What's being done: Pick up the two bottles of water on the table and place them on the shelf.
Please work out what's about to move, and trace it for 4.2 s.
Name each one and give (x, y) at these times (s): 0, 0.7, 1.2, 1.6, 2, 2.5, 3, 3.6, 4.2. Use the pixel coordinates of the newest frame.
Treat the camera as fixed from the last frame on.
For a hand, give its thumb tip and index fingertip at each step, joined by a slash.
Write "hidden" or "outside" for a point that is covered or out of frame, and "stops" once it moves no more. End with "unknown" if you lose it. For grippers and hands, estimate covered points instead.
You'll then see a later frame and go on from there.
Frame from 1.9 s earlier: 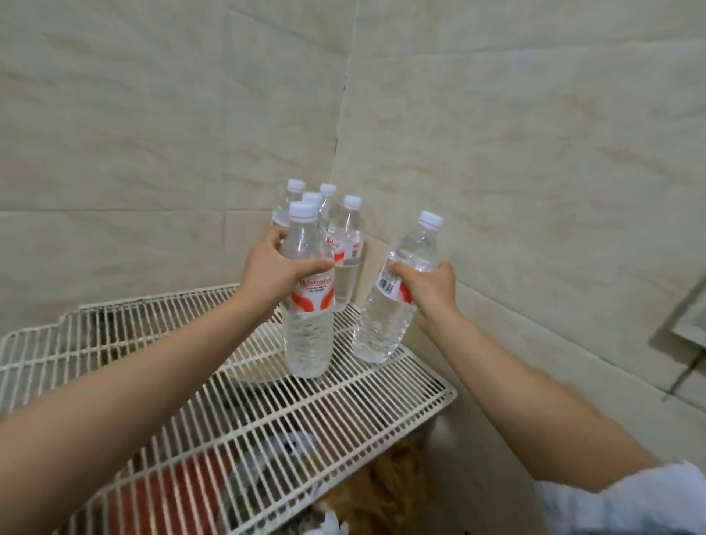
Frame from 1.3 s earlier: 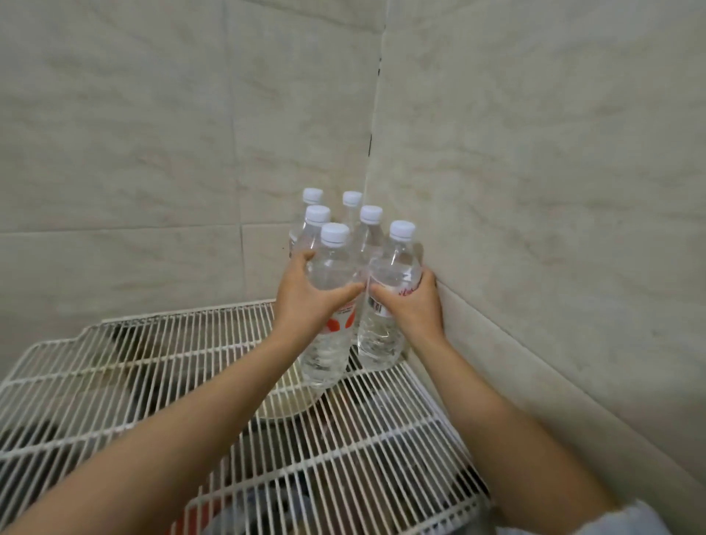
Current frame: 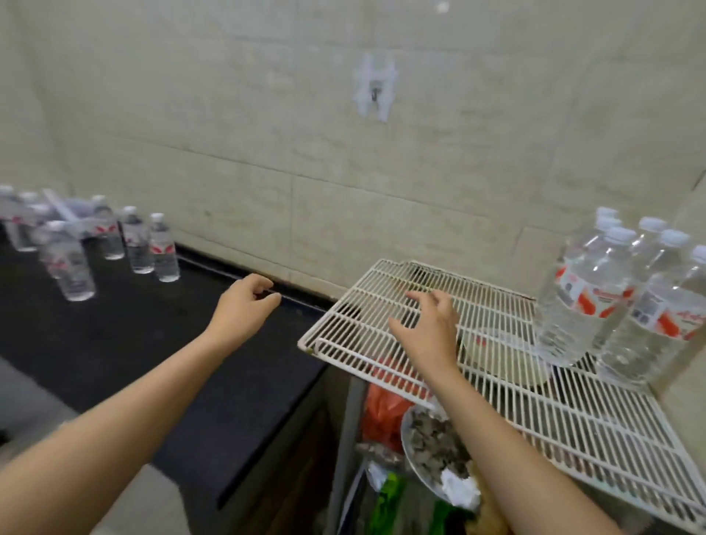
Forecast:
clear water bottle with red label: (13, 218) (13, 218) (13, 218) (13, 218) (13, 218) (13, 218) (13, 218) (13, 218) (33, 216)
left hand: (278, 290)/(272, 280) outside outside outside outside outside outside outside (27, 210)/(30, 200)
right hand: (391, 313)/(406, 291) outside outside outside outside outside outside (13, 214)/(54, 205) (25, 217)/(43, 211)

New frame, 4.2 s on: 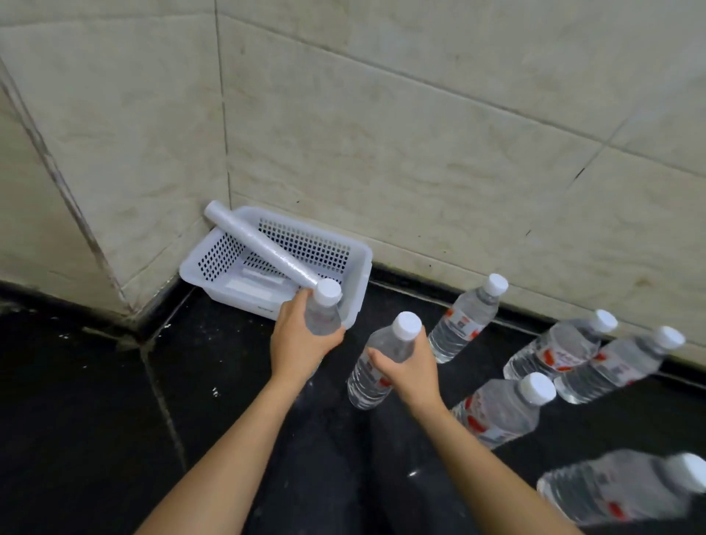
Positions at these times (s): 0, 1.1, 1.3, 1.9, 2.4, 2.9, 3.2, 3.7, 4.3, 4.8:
clear water bottle with red label: (321, 320) (324, 506) outside outside outside outside outside outside outside outside
clear water bottle with red label: (383, 362) (471, 523) outside outside outside outside outside hidden outside outside
left hand: (345, 327)/(316, 288) (366, 507)/(337, 440) outside outside outside outside outside unknown
right hand: (366, 352)/(391, 328) (464, 528)/(513, 488) outside outside outside unknown

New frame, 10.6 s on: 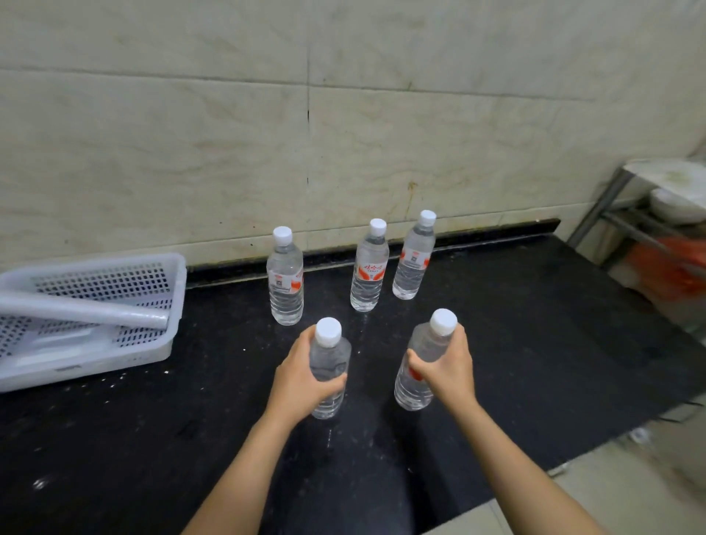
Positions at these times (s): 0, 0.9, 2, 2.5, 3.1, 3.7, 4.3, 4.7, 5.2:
clear water bottle with red label: (328, 370) (454, 421) outside outside outside outside outside outside hidden
clear water bottle with red label: (425, 361) (556, 441) outside outside outside outside outside outside outside
left hand: (347, 378)/(326, 327) (481, 430)/(466, 379) outside outside outside outside outside outside outside
right hand: (406, 352)/(436, 324) (539, 430)/(587, 381) outside outside outside outside outside outside outside

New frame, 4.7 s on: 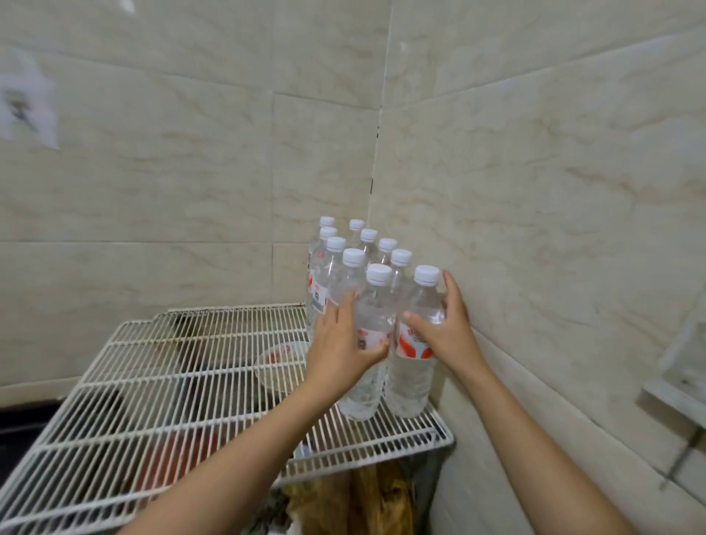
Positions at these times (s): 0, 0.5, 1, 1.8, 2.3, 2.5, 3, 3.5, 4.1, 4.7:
left hand: (394, 341)/(358, 283) outside/(68, 494) unknown
right hand: (401, 314)/(439, 270) (241, 488)/(249, 416) outside unknown

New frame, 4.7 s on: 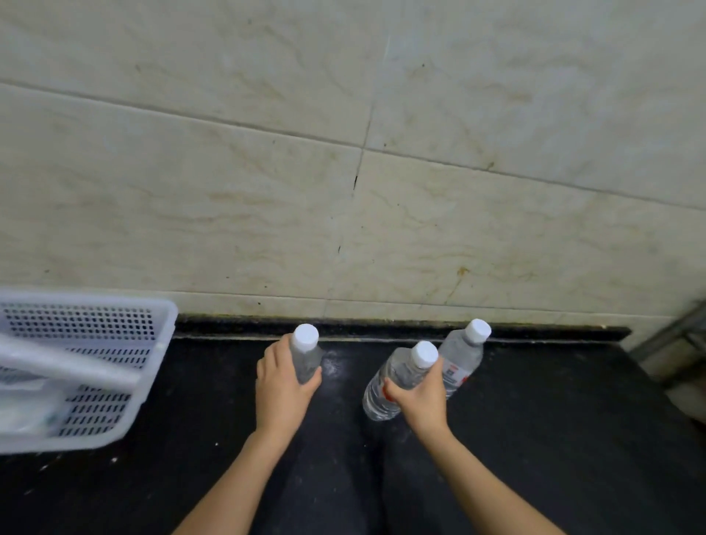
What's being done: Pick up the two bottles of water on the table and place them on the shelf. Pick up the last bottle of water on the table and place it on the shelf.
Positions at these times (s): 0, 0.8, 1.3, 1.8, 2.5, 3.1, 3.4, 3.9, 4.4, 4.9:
clear water bottle with red label: (302, 364) outside outside outside outside outside outside outside outside outside
clear water bottle with red label: (398, 382) outside outside outside outside outside outside outside outside outside
left hand: (319, 374)/(288, 340) outside/(553, 493) outside outside outside outside outside outside outside outside
right hand: (382, 384)/(410, 357) outside outside outside outside outside outside outside outside outside

